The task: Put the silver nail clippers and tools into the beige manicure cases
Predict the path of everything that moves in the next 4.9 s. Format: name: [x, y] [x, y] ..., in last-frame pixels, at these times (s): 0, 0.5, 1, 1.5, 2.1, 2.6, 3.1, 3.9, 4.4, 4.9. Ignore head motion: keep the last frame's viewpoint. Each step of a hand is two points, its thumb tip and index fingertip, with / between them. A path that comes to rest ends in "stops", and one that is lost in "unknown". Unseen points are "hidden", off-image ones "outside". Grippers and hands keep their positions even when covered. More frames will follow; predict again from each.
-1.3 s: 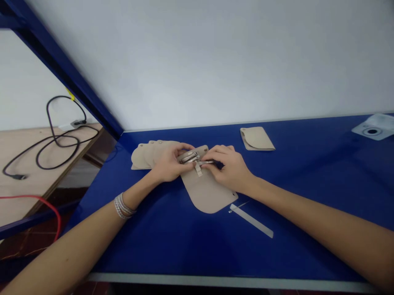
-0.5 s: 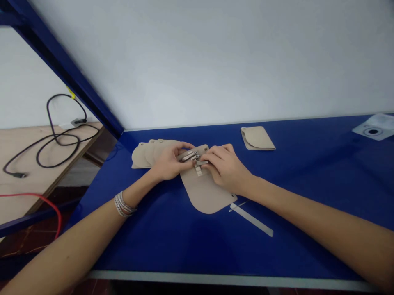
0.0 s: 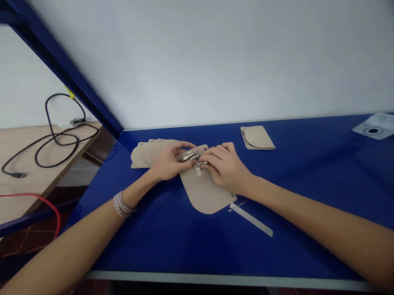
right hand: [204, 162]/[201, 163] [205, 162]/[201, 164] [205, 163]/[201, 163] [205, 163]/[200, 163] [208, 163]/[205, 160] [207, 161]/[204, 160] [202, 163]/[199, 160] [203, 163]/[201, 161] [206, 160]/[204, 158] [208, 160]/[209, 162]

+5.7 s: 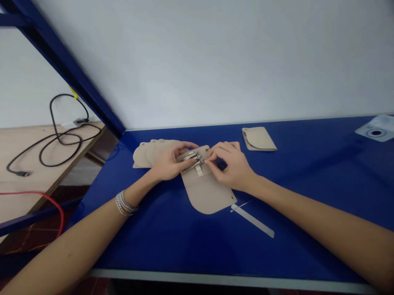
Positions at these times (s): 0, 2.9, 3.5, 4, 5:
flat silver nail file: [253, 220] [253, 220] [237, 213] [242, 215] [229, 198]

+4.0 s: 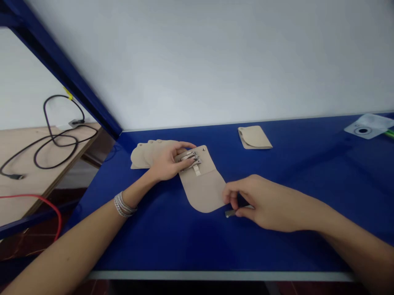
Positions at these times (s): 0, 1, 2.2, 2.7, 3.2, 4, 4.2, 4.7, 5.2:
open beige manicure case: [204, 181] [204, 181] [204, 180] [204, 181] [205, 183] [206, 183] [205, 183] [208, 187] [209, 190]
flat silver nail file: [239, 211] [227, 195] [224, 197] [224, 195] [230, 207] stops
thin silver manicure pick: hidden hidden hidden [224, 186] [222, 167] [213, 171] [212, 172] [211, 176] [206, 179]
left hand: [196, 160]/[196, 148] [195, 160]/[195, 148] [196, 161]/[196, 148] [196, 160]/[196, 148] [199, 170]/[197, 148] [198, 171]/[198, 148] [197, 172]/[198, 148] [200, 175]/[201, 149] [202, 177]/[203, 151]
right hand: [238, 211]/[231, 210] [223, 195]/[218, 200] [222, 195]/[216, 200] [220, 187]/[217, 190] [222, 165]/[229, 162] [224, 169]/[224, 170] [224, 170]/[223, 172] [222, 173]/[219, 175] [217, 178]/[213, 175]

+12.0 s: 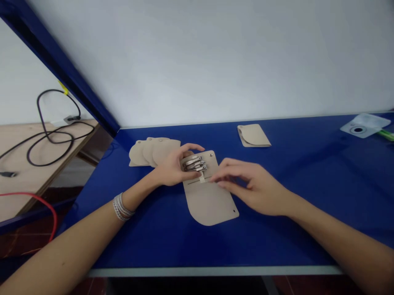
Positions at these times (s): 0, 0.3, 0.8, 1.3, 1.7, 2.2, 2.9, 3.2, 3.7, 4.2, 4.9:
flat silver nail file: [220, 178] [219, 170] [216, 166] [216, 168] [216, 169] [214, 172] [213, 172] [210, 173] stops
right hand: [220, 189]/[208, 190] [227, 162]/[226, 157] [223, 160]/[226, 157] [222, 163]/[226, 162] [223, 165]/[228, 166] [222, 168]/[227, 169] [220, 169]/[226, 171] [219, 169]/[226, 171] stops

